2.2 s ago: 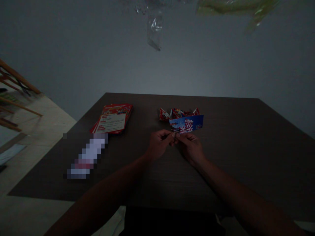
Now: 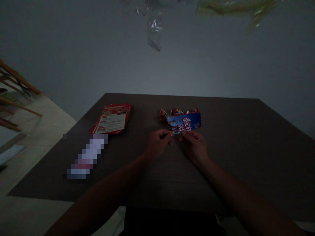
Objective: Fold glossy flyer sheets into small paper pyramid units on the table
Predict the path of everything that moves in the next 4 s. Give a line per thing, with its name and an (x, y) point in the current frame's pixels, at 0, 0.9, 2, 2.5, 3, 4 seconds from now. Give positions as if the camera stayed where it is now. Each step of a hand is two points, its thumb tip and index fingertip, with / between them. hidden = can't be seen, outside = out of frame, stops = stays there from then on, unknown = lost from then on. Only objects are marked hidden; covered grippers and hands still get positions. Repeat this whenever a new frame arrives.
right hand: (183, 133)/(184, 137) (187, 130)/(189, 134) (188, 130)/(190, 135) (192, 129)/(193, 132) (193, 128)/(194, 130) (180, 135)/(180, 140)

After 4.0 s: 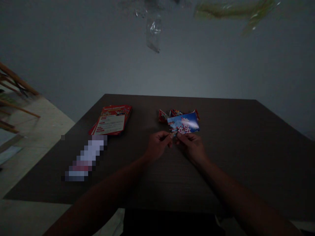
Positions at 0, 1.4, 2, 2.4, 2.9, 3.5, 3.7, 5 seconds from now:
glossy colorful flyer sheet: (184, 125) (178, 124) (180, 123) (182, 129) (177, 125) (183, 130) (183, 130) (178, 135)
left hand: (174, 136)/(173, 140) (170, 135)/(168, 142) (169, 136)/(170, 135) (172, 139)/(175, 147) (171, 134)/(170, 139) (177, 140)/(174, 142) (177, 140)/(174, 142) (176, 142)/(173, 132)
right hand: (179, 135)/(178, 141) (186, 131)/(186, 136) (187, 131)/(187, 133) (183, 134)/(182, 134) (185, 133)/(178, 131) (183, 133)/(181, 133) (185, 131)/(183, 132) (182, 134)/(182, 134)

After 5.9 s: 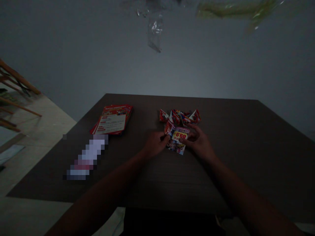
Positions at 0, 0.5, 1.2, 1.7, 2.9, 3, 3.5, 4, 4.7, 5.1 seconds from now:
left hand: (170, 137)/(168, 141) (169, 138)/(164, 144) (164, 148)/(164, 148) (164, 149)/(165, 149) (163, 150)/(165, 151) (163, 150)/(165, 151) (167, 150)/(164, 150) (168, 148)/(164, 149) (167, 149)/(165, 148) (166, 151)/(166, 149)
right hand: (181, 140)/(185, 125) (178, 160)/(172, 145) (177, 156)/(172, 152) (176, 157)/(171, 153) (177, 150)/(177, 154) (177, 148)/(180, 153) (176, 145)/(178, 148) stops

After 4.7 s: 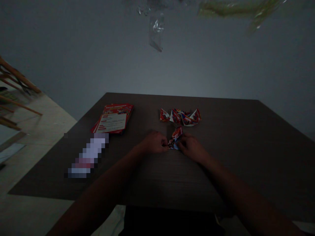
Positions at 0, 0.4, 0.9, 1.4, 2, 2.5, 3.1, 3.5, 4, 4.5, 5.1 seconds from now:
glossy colorful flyer sheet: (175, 140) (175, 140) (176, 140) (176, 140) (176, 139) (176, 140) (176, 140) (179, 137) stops
left hand: (168, 149)/(166, 148) (167, 150)/(166, 148) (166, 149)/(166, 148) (168, 148)/(166, 148) (169, 147)/(165, 147) (168, 148)/(166, 147) (165, 150)/(166, 148) (166, 149)/(170, 146) (168, 149)/(170, 146) (170, 150)/(172, 145) (169, 150)/(173, 144)

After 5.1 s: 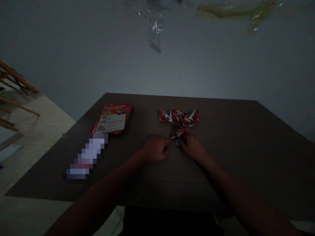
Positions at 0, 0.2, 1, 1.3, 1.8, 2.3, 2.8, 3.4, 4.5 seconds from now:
glossy colorful flyer sheet: (179, 136) (179, 136) (180, 137) (180, 136) (180, 136) (180, 137) (180, 138) (181, 141) (177, 150)
left hand: (168, 150)/(172, 145) (168, 151)/(172, 145) (171, 152)/(174, 146) (167, 149)/(174, 145) (165, 148)/(173, 145) (165, 148)/(172, 145) (165, 148)/(172, 144) (164, 148)/(172, 145) (168, 143)/(167, 142)
right hand: (181, 140)/(182, 144) (181, 140)/(182, 144) (181, 140)/(183, 143) (177, 141)/(181, 142) (175, 142)/(181, 140) (176, 143)/(183, 144) (184, 147)/(189, 147) (192, 151)/(194, 150) (187, 137)/(184, 134)

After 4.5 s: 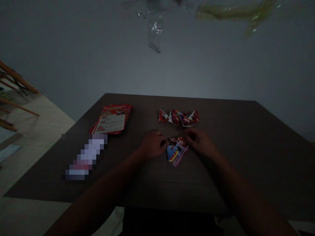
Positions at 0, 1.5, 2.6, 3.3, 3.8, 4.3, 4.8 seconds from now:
glossy colorful flyer sheet: (176, 150) (172, 148) (171, 147) (170, 147) (170, 147) (172, 151) (173, 151)
left hand: (168, 144)/(166, 143) (170, 158)/(175, 148) (164, 151)/(171, 150) (163, 148)/(160, 146) (167, 143)/(169, 140) (172, 162)/(175, 148) (173, 163)/(175, 148)
right hand: (186, 138)/(184, 134) (177, 156)/(173, 148) (175, 150)/(172, 131) (174, 150)/(172, 133) (174, 150)/(172, 133) (180, 163)/(176, 149) (182, 162)/(178, 151)

